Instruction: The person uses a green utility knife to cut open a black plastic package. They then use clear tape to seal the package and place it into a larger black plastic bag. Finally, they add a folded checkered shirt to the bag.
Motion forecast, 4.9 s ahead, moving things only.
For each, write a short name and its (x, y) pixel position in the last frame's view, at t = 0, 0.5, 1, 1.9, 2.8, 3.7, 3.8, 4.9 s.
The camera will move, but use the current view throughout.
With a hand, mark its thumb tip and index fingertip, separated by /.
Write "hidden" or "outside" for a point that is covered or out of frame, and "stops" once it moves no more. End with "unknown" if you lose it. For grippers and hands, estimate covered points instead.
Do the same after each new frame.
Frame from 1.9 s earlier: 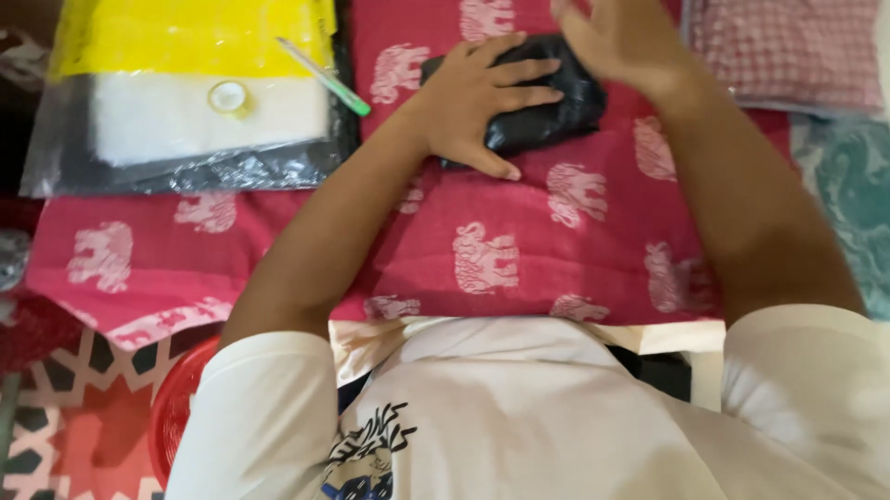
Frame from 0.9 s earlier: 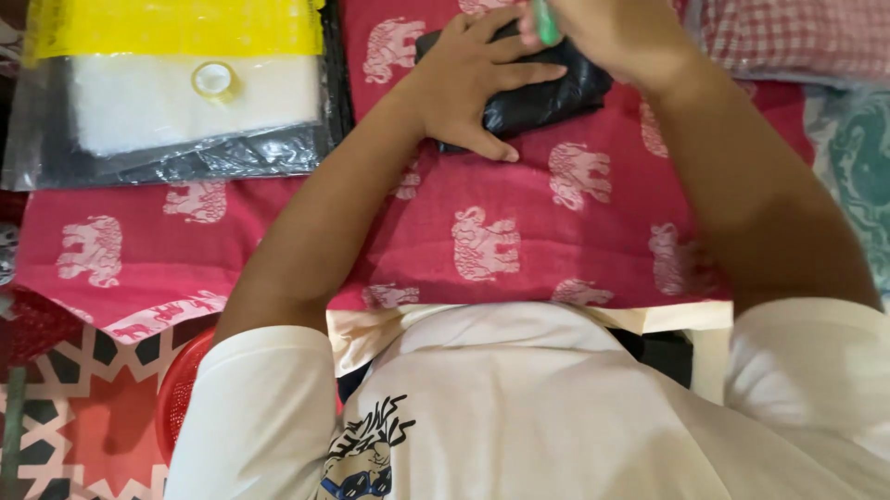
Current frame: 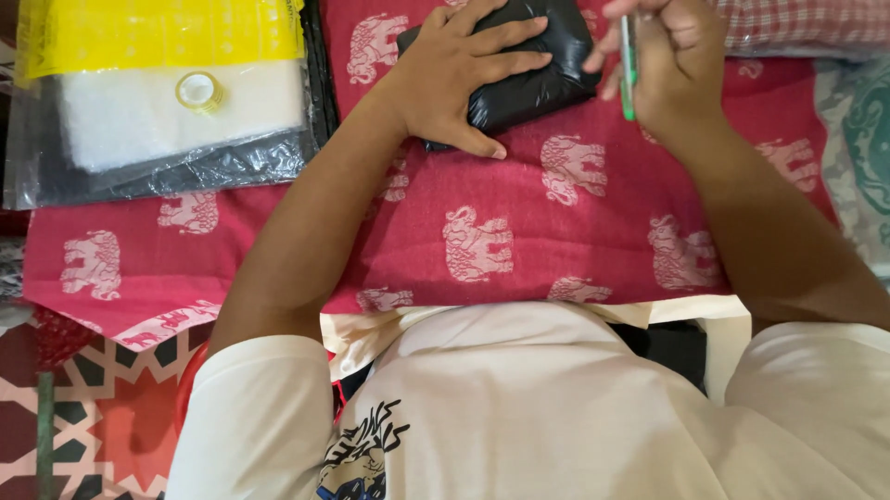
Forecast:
green utility knife: (629, 64) (630, 51) (621, 54) (603, 72) (601, 71) (603, 69) (603, 69) (616, 56)
left hand: (505, 157)/(548, 59) (505, 156)/(545, 54) (509, 147)/(543, 41) stops
right hand: (642, 12)/(608, 14) (634, 24)/(587, 28) (597, 43)/(567, 51) (553, 83)/(548, 67) (542, 93)/(540, 78) (543, 91)/(541, 78) (543, 90)/(542, 78) (560, 77)/(554, 63)

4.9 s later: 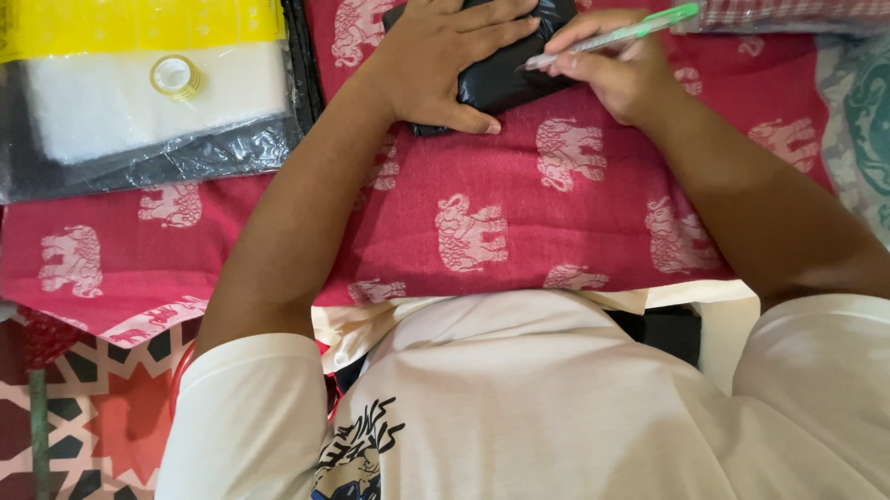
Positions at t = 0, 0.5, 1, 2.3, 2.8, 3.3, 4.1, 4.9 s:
green utility knife: (612, 37) (606, 35) (602, 37) (206, 0) stops
black plastic package: (484, 53) (488, 54) (487, 55) (504, 49) (484, 53) (497, 51) (496, 37) (494, 26)
left hand: (503, 135)/(536, 25) (512, 113)/(540, 26) (512, 115)/(540, 27) (503, 130)/(528, 40) (488, 131)/(529, 34) (464, 126)/(497, 37) (438, 102)/(473, 17) (435, 74)/(461, 55)
right hand: (554, 61)/(548, 46) (571, 53)/(562, 42) (567, 56)/(559, 46) unknown

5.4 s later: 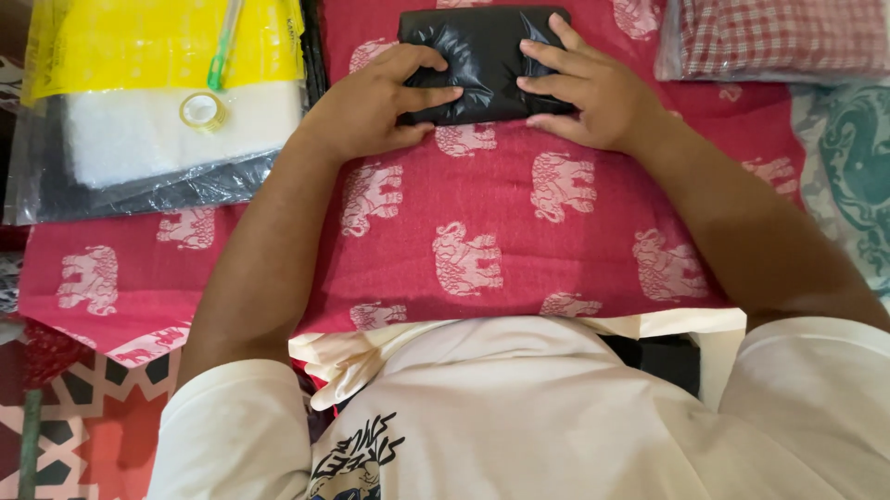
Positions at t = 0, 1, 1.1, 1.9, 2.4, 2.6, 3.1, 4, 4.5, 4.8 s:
black plastic package: (485, 65) (482, 57) (481, 54) (494, 71) (508, 86) (514, 88) (513, 88) (510, 84) (504, 86) (497, 105)
left hand: (431, 128)/(459, 93) (408, 113)/(400, 13) (406, 107)/(396, 8) (421, 117)/(447, 47) (454, 132)/(456, 44) (464, 105)/(478, 67) (463, 97)/(478, 73) (431, 54)/(442, 40) (431, 45)/(431, 34) (425, 53)/(430, 42)
right hand: (532, 121)/(524, 84) (540, 118)/(543, 21) (541, 123)/(544, 22) (541, 141)/(548, 37) (549, 92)/(560, 58) (568, 87)/(574, 41) (558, 102)/(571, 55) (585, 41)/(586, 32) (587, 48)/(593, 23) (571, 86)/(569, 44)

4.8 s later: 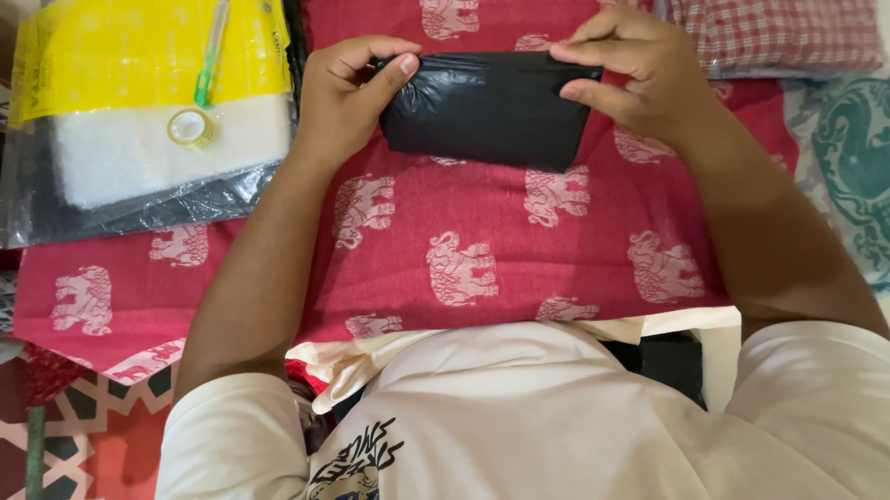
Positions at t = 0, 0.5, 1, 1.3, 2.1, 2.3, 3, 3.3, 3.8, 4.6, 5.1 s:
black plastic package: (487, 108) (488, 112) (489, 14) (484, 73) (486, 68) (483, 69) (506, 71) (498, 54) stops
roll of clear tape: (189, 128) (189, 128) (189, 128) (189, 128) (187, 129) (189, 133) (490, 30) (504, 46) (495, 62) (503, 86) (505, 98)
left hand: (414, 60)/(418, 49) (409, 69)/(409, 76) (404, 30)/(404, 39) (422, 127)/(420, 129) (222, 134)/(201, 117) (224, 132)/(215, 128) (494, 57)/(498, 51) (496, 82)/(512, 68) (507, 92)/(500, 101) (506, 113)/(510, 118) (492, 119)/(506, 125)
right hand: (559, 88)/(555, 47) (561, 72)/(566, 59) (565, 24)/(591, 45) (542, 115)/(552, 121) (546, 123)/(544, 117) (545, 126)/(544, 119) (561, 127)/(559, 116) (539, 74)/(526, 24) (514, 97)/(507, 79) (506, 120)/(498, 93) (510, 121)/(498, 104)

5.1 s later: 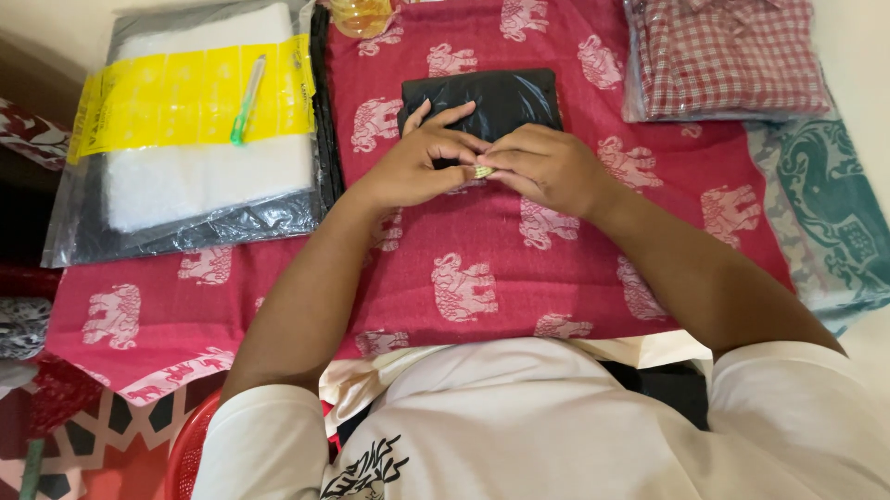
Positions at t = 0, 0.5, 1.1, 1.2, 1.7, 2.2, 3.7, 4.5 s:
roll of clear tape: (481, 169) (478, 169) (478, 169) (479, 170) (479, 169) (485, 157) (490, 134) (491, 131)
left hand: (475, 172)/(487, 177) (471, 177)/(483, 180) (471, 178)/(477, 180) (471, 177)/(477, 179) (468, 177)/(485, 179) (470, 172)/(485, 166) (495, 160)/(495, 143) (495, 152)/(494, 134)
right hand: (490, 175)/(479, 160) (488, 176)/(477, 160) (488, 174)/(478, 159) (487, 174)/(479, 160) (487, 176)/(478, 156) (500, 157)/(490, 135) (506, 141)/(507, 131) (507, 133)/(507, 128)

